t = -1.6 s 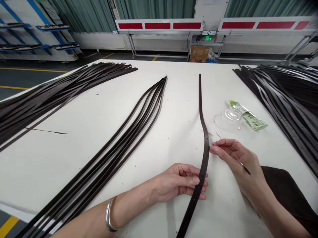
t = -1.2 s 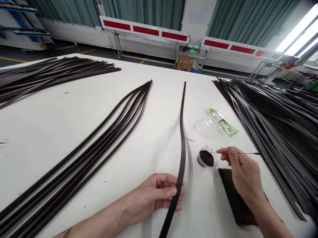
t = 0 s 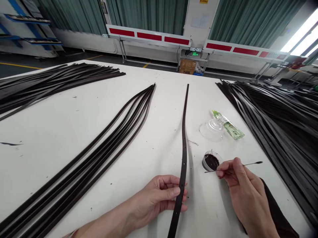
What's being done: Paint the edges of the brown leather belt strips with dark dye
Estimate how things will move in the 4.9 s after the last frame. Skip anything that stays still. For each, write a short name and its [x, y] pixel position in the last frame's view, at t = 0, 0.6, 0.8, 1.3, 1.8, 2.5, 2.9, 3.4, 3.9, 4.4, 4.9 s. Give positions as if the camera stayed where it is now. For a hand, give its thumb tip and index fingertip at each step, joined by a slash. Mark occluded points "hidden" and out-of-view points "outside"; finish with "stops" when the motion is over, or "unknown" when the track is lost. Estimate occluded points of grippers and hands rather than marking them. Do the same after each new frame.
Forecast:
thin metal dye applicator stick: [234, 167] [236, 188] [227, 197] [224, 197] [221, 199] [220, 200] [219, 201] [217, 198] [220, 169] [229, 154] [228, 155]
left hand: [184, 189]/[184, 185] [185, 192]/[184, 187] [184, 193]/[185, 186] [185, 194]/[185, 188] [185, 194]/[185, 188] [185, 193]/[185, 188] [184, 193]/[185, 188] [185, 192]/[187, 187] [186, 200]/[190, 195] [185, 193]/[186, 188] [185, 192]/[185, 187]
right hand: [236, 163]/[223, 170] [228, 183]/[213, 189] [213, 194]/[201, 197] [211, 194]/[199, 198] [207, 194]/[196, 197] [207, 194]/[193, 196] [205, 195]/[192, 196] [198, 184]/[204, 181] [209, 159]/[208, 152] [222, 154]/[219, 162] [223, 156]/[219, 163]

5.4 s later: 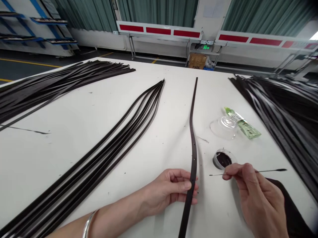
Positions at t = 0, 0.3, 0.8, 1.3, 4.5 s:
dark brown leather belt strip with holes: [194, 155] [195, 155] [196, 155] [196, 155] [155, 223]
thin metal dye applicator stick: [242, 174] [242, 195] [238, 197] [235, 197] [194, 103]

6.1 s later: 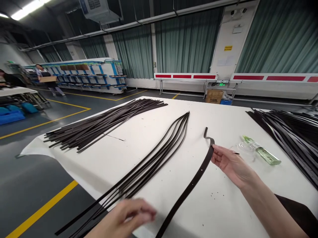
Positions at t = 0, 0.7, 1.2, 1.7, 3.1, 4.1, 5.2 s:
dark brown leather belt strip with holes: [203, 169] [226, 165] [220, 164] [219, 159] [220, 163] [220, 163] [224, 165]
thin metal dye applicator stick: [233, 153] [247, 156] [254, 161] [259, 166] [247, 176] [243, 176] [242, 159]
left hand: [152, 218]/[157, 222] [222, 174]/[228, 179] [220, 175]/[224, 177] [219, 173]/[222, 174] [219, 175]/[223, 172] [220, 175]/[223, 173] [222, 177]/[223, 180]
right hand: [215, 146]/[212, 146] [231, 148]/[227, 153] unknown

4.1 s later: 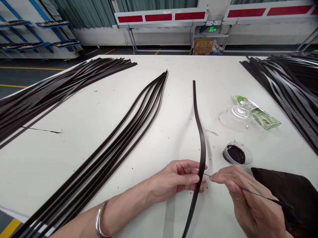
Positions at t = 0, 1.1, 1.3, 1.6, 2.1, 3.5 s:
dark brown leather belt strip with holes: [203, 155] [208, 160] [210, 160] [203, 156] [201, 148] [202, 154]
thin metal dye applicator stick: [246, 190] [240, 147] [240, 150] [289, 157] [260, 148] [251, 187]
left hand: [201, 180]/[206, 169] [204, 191]/[207, 184] [203, 188]/[205, 184] [200, 178]/[199, 174] [199, 172]/[198, 171] [200, 177]/[200, 173]
right hand: [229, 183]/[215, 182] [218, 143]/[225, 143] [225, 144]/[225, 140] [278, 153]/[261, 142] [249, 148]/[244, 156] [232, 182]/[221, 183]

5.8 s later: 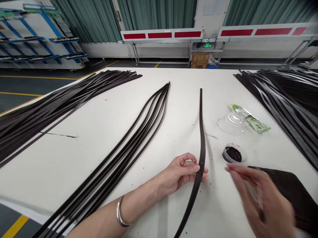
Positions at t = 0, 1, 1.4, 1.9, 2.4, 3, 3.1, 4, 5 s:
dark brown leather belt strip with holes: [202, 159] [205, 151] [208, 147] [207, 147] [205, 149] [206, 152] [206, 152] [206, 152] [209, 155]
thin metal dye applicator stick: [259, 195] [274, 148] [253, 147] [252, 147] [254, 152] [249, 175] [248, 175] [243, 176] [234, 152]
left hand: [202, 168]/[195, 165] [204, 175]/[203, 169] [207, 177]/[206, 173] [206, 176]/[205, 172] [206, 174]/[204, 170] [207, 176]/[206, 172] [207, 175]/[206, 172] [206, 172]/[206, 172] [207, 178]/[209, 176]
right hand: [237, 182]/[240, 172] [266, 144]/[254, 143] [247, 147]/[243, 155] [247, 147]/[242, 153] [256, 148]/[243, 156] [237, 174]/[227, 173] [236, 174]/[226, 173] [232, 173]/[219, 171] [222, 148]/[224, 144]

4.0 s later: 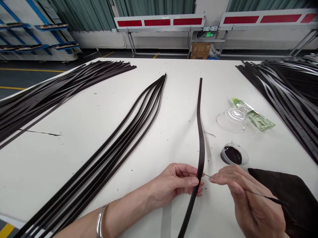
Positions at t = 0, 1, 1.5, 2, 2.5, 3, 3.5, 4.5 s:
thin metal dye applicator stick: [246, 190] [234, 156] [259, 147] [248, 148] [267, 155] [255, 191] [246, 193] [234, 176]
left hand: [201, 181]/[201, 178] [201, 188]/[204, 183] [200, 180]/[197, 174] [200, 179]/[196, 174] [200, 180]/[196, 174] [200, 181]/[199, 176] [200, 182]/[199, 177] [200, 181]/[203, 176]
right hand: [232, 184]/[216, 182] [221, 151]/[223, 146] [250, 147]/[245, 156] [241, 147]/[238, 156] [272, 151]/[251, 156] [238, 186]/[223, 185] [231, 186]/[216, 184] [217, 170]/[219, 169]

